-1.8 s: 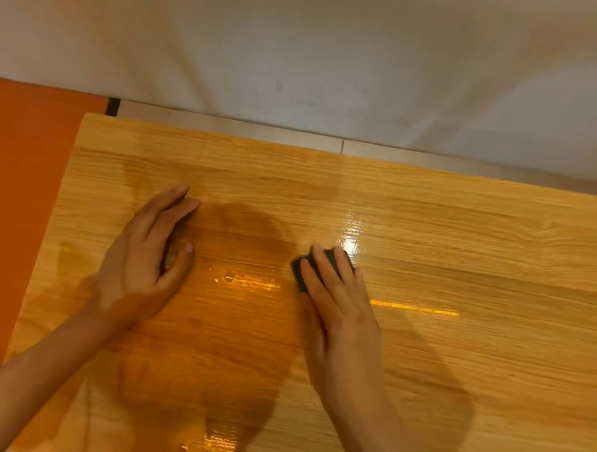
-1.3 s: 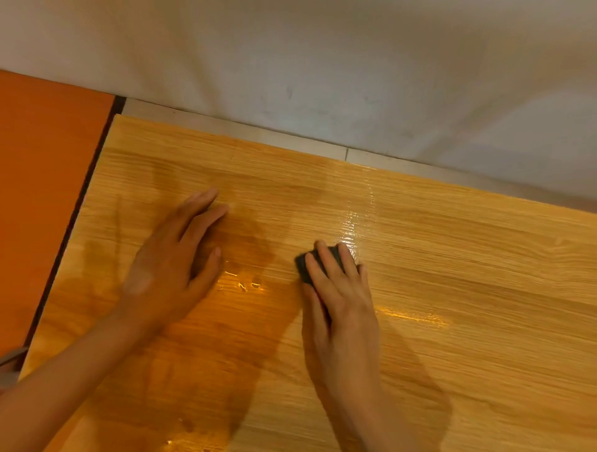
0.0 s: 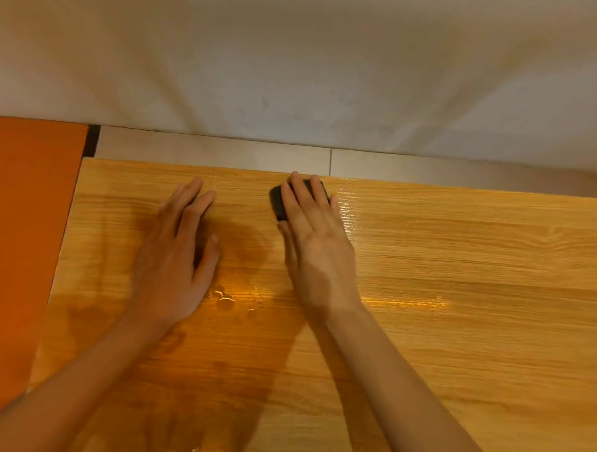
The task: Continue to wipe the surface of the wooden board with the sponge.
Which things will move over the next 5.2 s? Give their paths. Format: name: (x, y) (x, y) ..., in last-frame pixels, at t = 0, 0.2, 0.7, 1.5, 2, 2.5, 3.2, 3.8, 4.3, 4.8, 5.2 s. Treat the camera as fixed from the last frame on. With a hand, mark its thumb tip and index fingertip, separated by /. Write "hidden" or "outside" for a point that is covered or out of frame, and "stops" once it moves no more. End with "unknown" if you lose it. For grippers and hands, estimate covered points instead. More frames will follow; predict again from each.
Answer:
dark gray sponge: (298, 201) (421, 201) (402, 176) (249, 167) (173, 150) (213, 161) (183, 214) (202, 260) (248, 219) (216, 247) (311, 293)
left hand: (216, 234)/(208, 194) (214, 232)/(208, 195) (212, 233)/(205, 192) (217, 232)/(204, 190) (143, 230)/(130, 189) (141, 229)/(127, 187) (134, 228)/(126, 188) (137, 225)/(127, 184) (133, 226)/(125, 185) stops
right hand: (288, 220)/(289, 182) (410, 213)/(422, 182) (407, 159)/(410, 172) (238, 169)/(242, 158) (154, 147)/(171, 154) (197, 147)/(206, 160) (167, 232)/(178, 198) (188, 276)/(194, 239) (235, 228)/(246, 194) (199, 254)/(216, 224) (298, 301)/(315, 268)

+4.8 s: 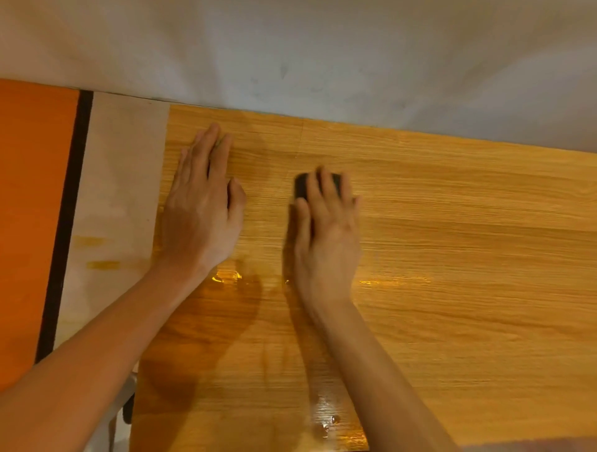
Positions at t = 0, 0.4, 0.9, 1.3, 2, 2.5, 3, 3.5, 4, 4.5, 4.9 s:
dark gray sponge: (318, 193) (406, 235) (391, 268) (365, 282) (358, 315) (381, 335) (357, 346) (366, 362) (393, 383) (386, 413) (352, 419)
left hand: (229, 174)/(219, 134) (230, 174)/(217, 131) (237, 188)/(224, 145) (232, 306)/(216, 256) (224, 301)/(210, 253) (221, 300)/(208, 258) (221, 298)/(207, 256) (220, 301)/(208, 255) (208, 356)/(193, 307) stops
right hand: (306, 199)/(314, 172) (395, 242)/(406, 214) (381, 276)/(388, 246) (354, 294)/(349, 265) (343, 320)/(339, 293) (368, 342)/(363, 311) (346, 358)/(340, 327) (356, 369)/(351, 336) (382, 388)/(382, 354) (376, 419)/(376, 386) (341, 432)/(340, 398)

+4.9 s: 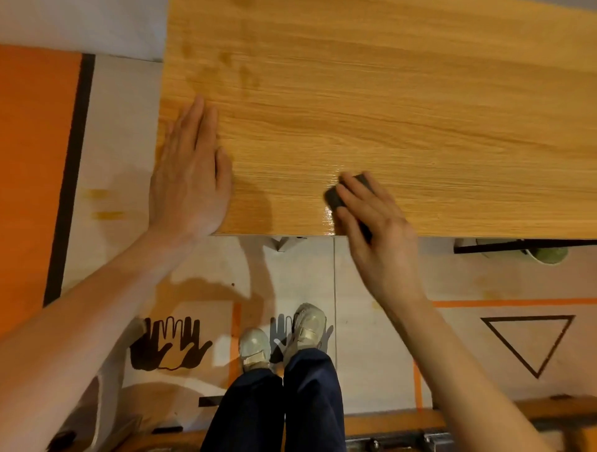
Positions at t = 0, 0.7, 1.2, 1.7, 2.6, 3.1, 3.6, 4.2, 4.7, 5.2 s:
dark gray sponge: (353, 200) (370, 209) (345, 227) (348, 227) (276, 146) (233, 170) (228, 122) (223, 209) (223, 242) (226, 234)
left hand: (218, 142)/(205, 102) (217, 142)/(203, 101) (195, 157)/(192, 121) (190, 158)/(192, 125) (190, 164)/(195, 125) (178, 158)/(174, 126) (154, 234)/(136, 221) (163, 230)/(140, 219) (125, 269)/(145, 223) (109, 282)/(128, 228)
right hand: (343, 211)/(341, 185) (368, 224)/(371, 187) (341, 243)/(338, 213) (341, 249)/(339, 212) (266, 159)/(263, 129) (233, 190)/(212, 167) (229, 137)/(206, 111) (237, 227)/(205, 209) (235, 256)/(206, 241) (239, 253)/(207, 236)

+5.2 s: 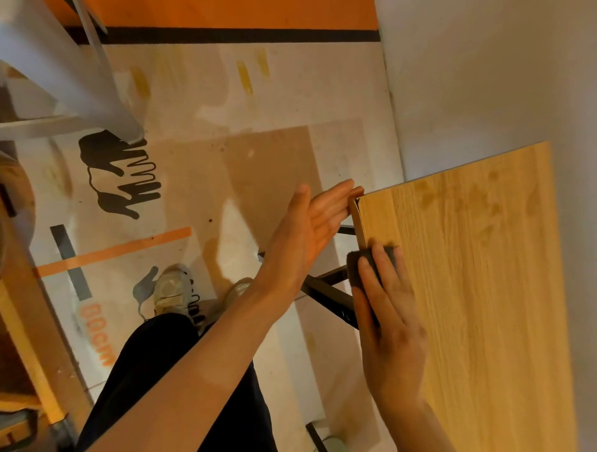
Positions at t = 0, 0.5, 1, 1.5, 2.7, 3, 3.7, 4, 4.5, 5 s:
dark gray sponge: (372, 275) (367, 200) (366, 199) (413, 185) (424, 183) (426, 185) (478, 161) (461, 227) (477, 241) (490, 222)
left hand: (313, 187)/(349, 176) (349, 221)/(348, 183) (364, 224)/(340, 186) (370, 219)/(353, 172) (412, 210)/(390, 170) (408, 213)/(393, 178) (410, 218)/(395, 177) (407, 220)/(399, 175) (415, 216)/(394, 172) (446, 220)/(405, 165)
right hand: (354, 291)/(362, 255) (355, 216)/(360, 171) (373, 196)/(352, 184) (423, 184)/(410, 162) (434, 185)/(419, 172) (430, 175)/(413, 178) (489, 157)/(482, 139) (454, 239)/(463, 207) (472, 253)/(473, 224) (485, 233)/(487, 206)

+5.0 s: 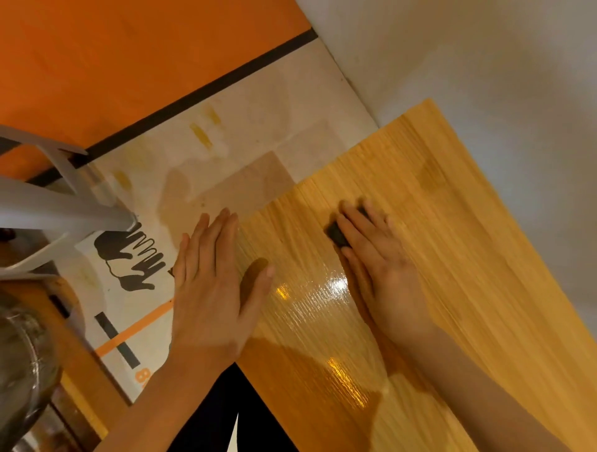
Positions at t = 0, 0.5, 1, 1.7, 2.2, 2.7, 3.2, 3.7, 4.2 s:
dark gray sponge: (349, 230) (366, 136) (377, 137) (411, 226) (432, 199) (375, 132) (411, 100) (423, 99) (427, 129)
left hand: (267, 257)/(228, 210) (300, 231)/(267, 190) (300, 233)/(265, 191) (316, 221)/(279, 179) (336, 185)/(313, 155) (337, 187)/(317, 153) (335, 188)/(316, 156) (337, 186)/(315, 154) (219, 246)/(210, 207)
right hand: (345, 245)/(342, 213) (374, 126)/(363, 138) (375, 150)/(370, 127) (404, 240)/(402, 214) (427, 217)/(424, 185) (379, 129)/(367, 131) (416, 85)/(401, 105) (422, 103)/(425, 82) (427, 138)/(428, 109)

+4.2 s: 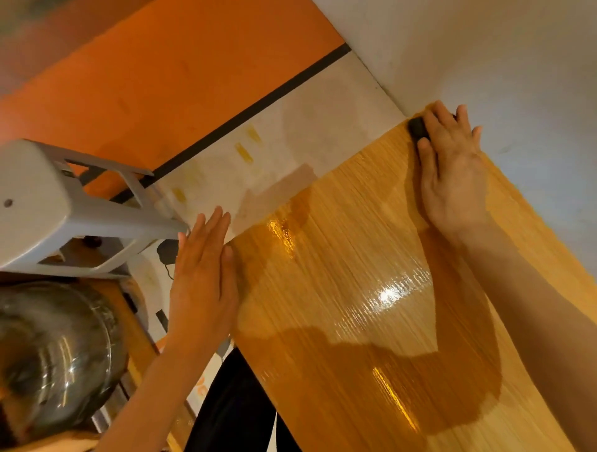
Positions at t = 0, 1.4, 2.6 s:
dark gray sponge: (429, 130) (225, 265) (298, 360)
left hand: (228, 245)/(224, 213) (185, 283)/(202, 246) (270, 373)/(300, 339)
right hand: (428, 138)/(431, 110) (216, 282)/(225, 247) (285, 431)/(303, 369)

